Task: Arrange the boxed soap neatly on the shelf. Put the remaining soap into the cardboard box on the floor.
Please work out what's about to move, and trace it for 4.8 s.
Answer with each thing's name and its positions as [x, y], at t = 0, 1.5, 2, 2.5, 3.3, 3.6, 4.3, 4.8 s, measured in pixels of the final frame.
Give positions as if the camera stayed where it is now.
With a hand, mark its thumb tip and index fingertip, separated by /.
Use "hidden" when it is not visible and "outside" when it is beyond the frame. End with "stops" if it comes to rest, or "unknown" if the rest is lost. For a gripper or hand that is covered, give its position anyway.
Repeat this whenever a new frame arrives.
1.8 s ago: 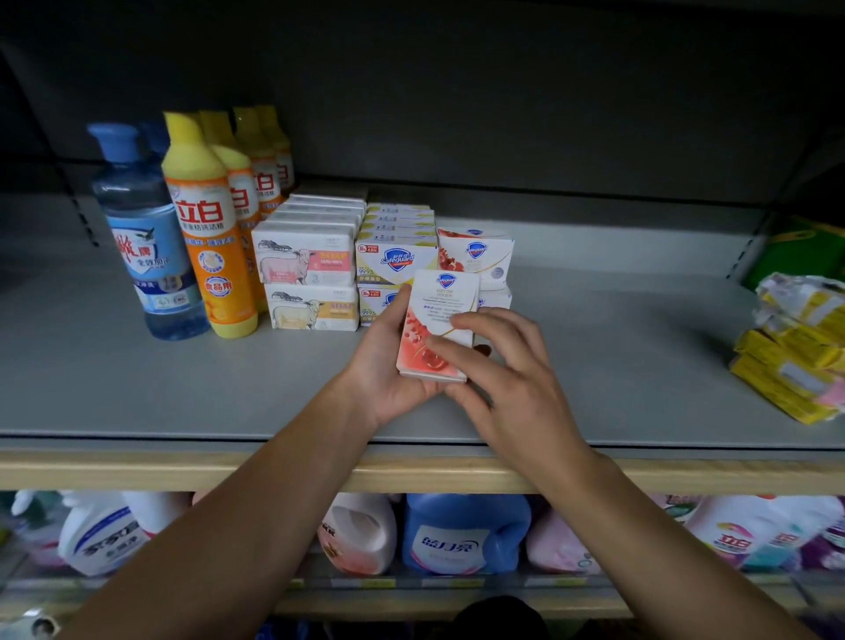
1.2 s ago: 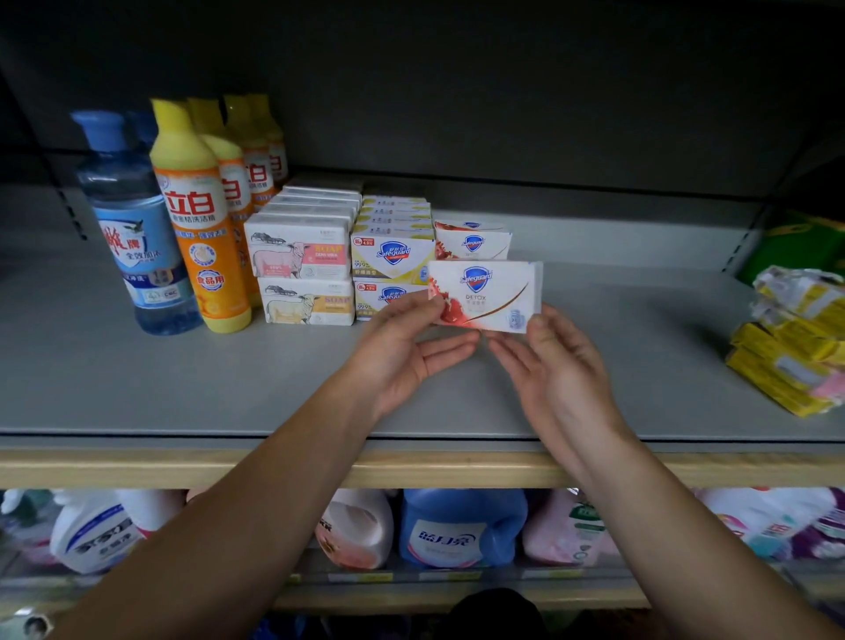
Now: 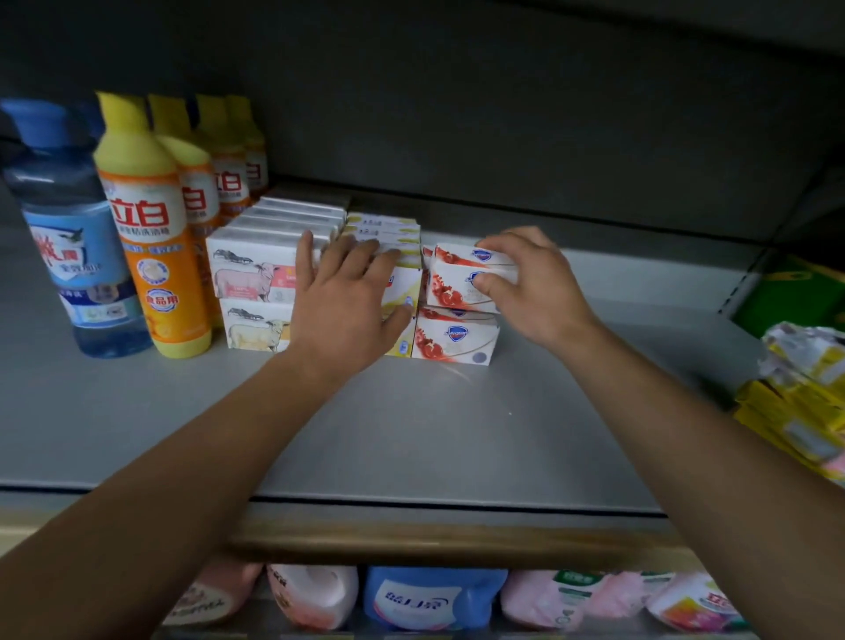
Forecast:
white Safeguard soap box with red pomegranate print: [469, 282] [454, 295] [468, 303] stops
crumpled yellow and white soap pack: [808, 356] [808, 356] [808, 356] [826, 359] [573, 376] [579, 385] [588, 411] outside
crumpled yellow and white soap pack: [803, 392] [803, 392] [803, 392] [803, 392] [803, 392] [794, 375] [750, 425] outside
left hand: [405, 306]/[390, 253] [401, 305]/[390, 250] [555, 360]/[559, 341] [585, 393]/[600, 389] [566, 359]/[571, 345] [573, 367]/[582, 355] [581, 390]/[580, 370] outside
right hand: [478, 274]/[480, 242] [457, 293]/[471, 242] [766, 334]/[790, 304] [841, 370]/outside [687, 377]/[712, 341] [771, 375]/[837, 383] [792, 411]/[738, 406] outside

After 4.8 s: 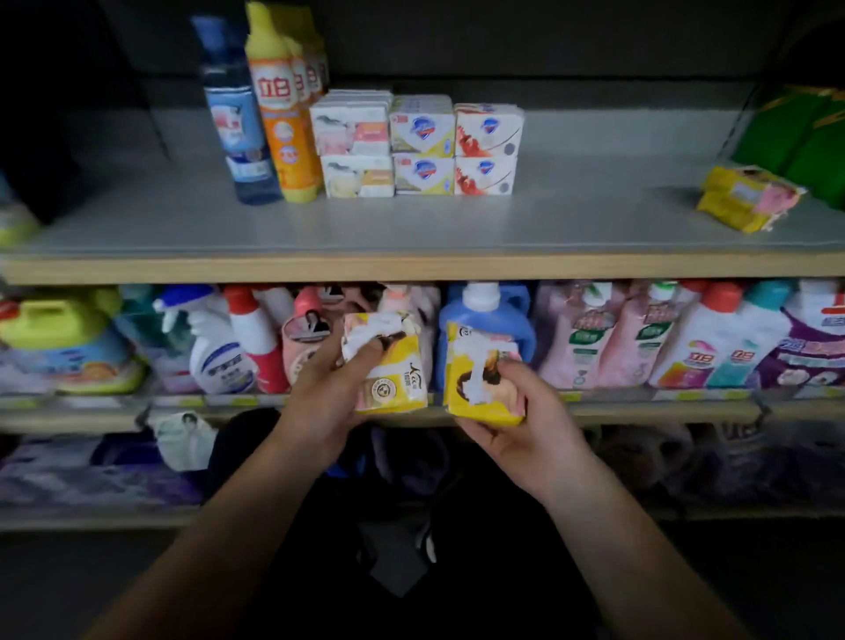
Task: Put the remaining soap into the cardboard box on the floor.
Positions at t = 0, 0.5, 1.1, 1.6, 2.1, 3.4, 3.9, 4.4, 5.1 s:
crumpled yellow and white soap pack: [385, 362] [300, 500] [333, 457] [399, 380] [711, 340] outside outside outside hidden
crumpled yellow and white soap pack: [483, 375] [418, 485] [420, 455] [494, 417] [842, 455] outside hidden hidden hidden
left hand: [372, 354]/[379, 341] [291, 479]/[308, 469] [328, 449]/[335, 439] [404, 374]/[408, 374] [709, 339]/[709, 335] outside outside outside unknown
right hand: [484, 375]/[467, 364] [417, 472]/[411, 461] [420, 445]/[416, 446] [507, 399]/[505, 411] outside/[841, 453] outside unknown

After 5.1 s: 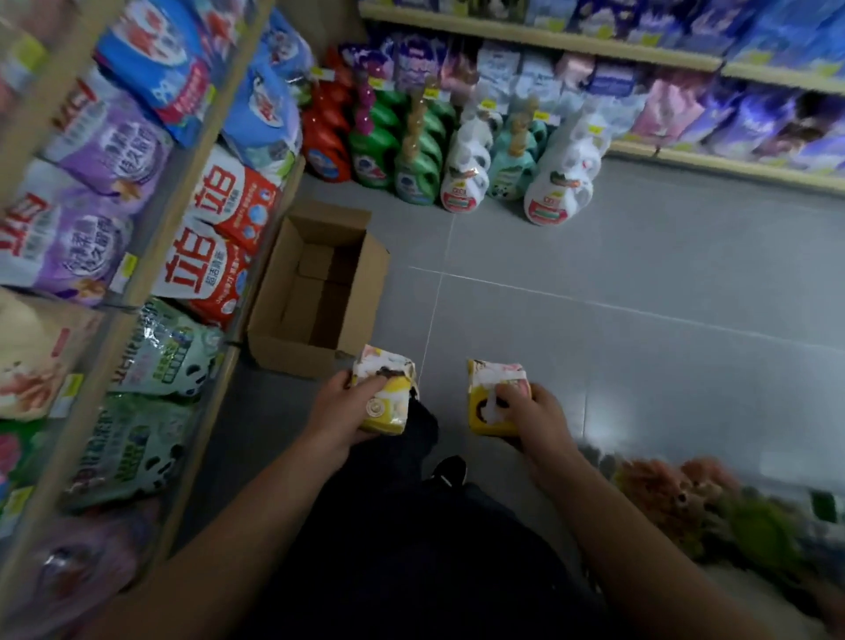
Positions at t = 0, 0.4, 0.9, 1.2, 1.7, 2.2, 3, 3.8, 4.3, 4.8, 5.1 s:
crumpled yellow and white soap pack: [384, 389] [393, 252] [351, 179] [312, 204] [305, 286] [320, 305] stops
crumpled yellow and white soap pack: [496, 397] [491, 238] [418, 120] [349, 134] [316, 233] [330, 278] stops
left hand: [384, 377]/[378, 372] [392, 237]/[385, 242] [340, 173]/[335, 180] [305, 203]/[302, 208] [303, 282]/[300, 291] [319, 304]/[312, 312] [309, 283]/[310, 281] [382, 192]/[380, 192] [526, 281]/[526, 270] [559, 461]/[551, 460] [534, 591]/[526, 585]
right hand: [499, 392]/[497, 387] [494, 234]/[493, 238] [409, 116]/[412, 121] [346, 133]/[351, 137] [313, 233]/[313, 233] [332, 277]/[329, 275] [316, 257]/[322, 256] [393, 143]/[395, 155] [473, 222]/[479, 212] [471, 371]/[471, 368] [424, 516]/[414, 505]

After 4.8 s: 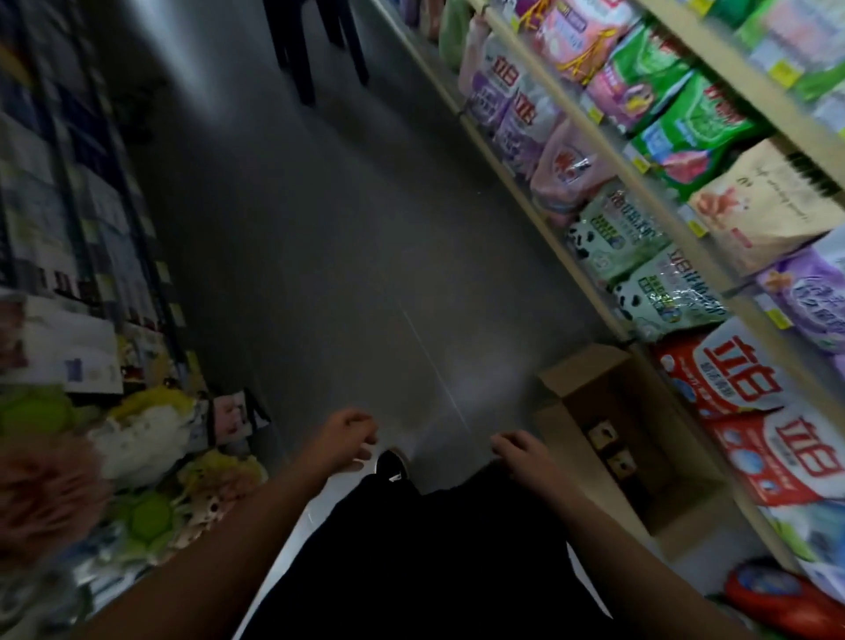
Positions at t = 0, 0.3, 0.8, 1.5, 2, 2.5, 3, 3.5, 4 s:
left hand: [370, 424]/[374, 423] [331, 330]/[335, 332] [330, 158]/[333, 160] outside outside outside outside outside outside
right hand: [488, 441]/[487, 446] [437, 316]/[443, 321] [405, 127]/[411, 138] outside/[403, 7] outside outside outside outside outside

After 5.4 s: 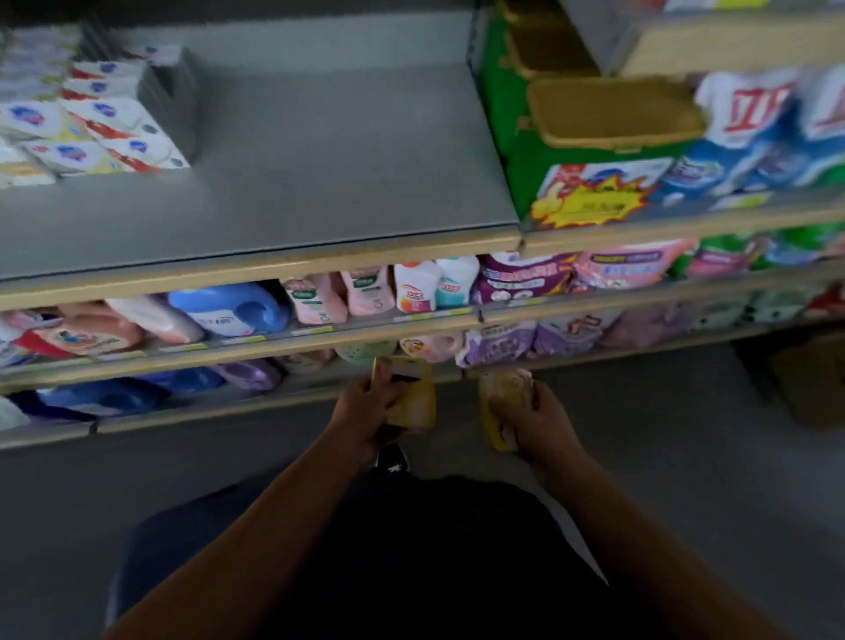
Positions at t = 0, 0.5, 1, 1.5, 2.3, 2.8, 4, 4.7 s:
yellow soap pack with pink edge: [405, 392] [590, 533] outside outside outside outside outside outside
crumpled yellow soap pack: [506, 408] outside outside outside outside outside outside outside
left hand: [402, 386]/[402, 381] [613, 544]/[606, 536] outside outside outside outside outside outside
right hand: [487, 401]/[500, 387] outside outside outside outside outside outside outside

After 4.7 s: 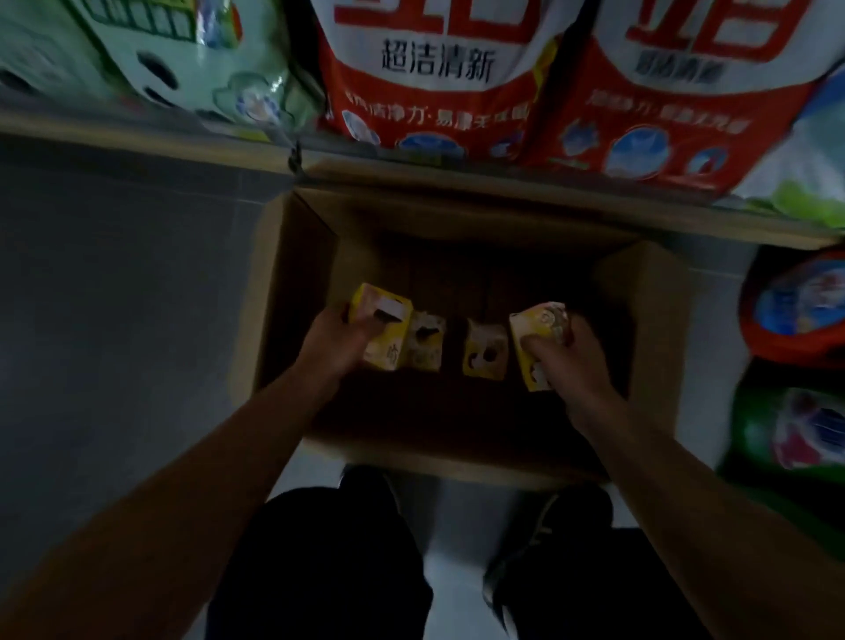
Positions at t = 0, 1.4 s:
yellow soap pack with pink edge: [380, 325] [316, 320]
crumpled yellow soap pack: [541, 344] [502, 292]
left hand: [389, 316]/[372, 311] [309, 491]/[318, 447]
right hand: [525, 330]/[543, 310] [507, 499]/[536, 430]

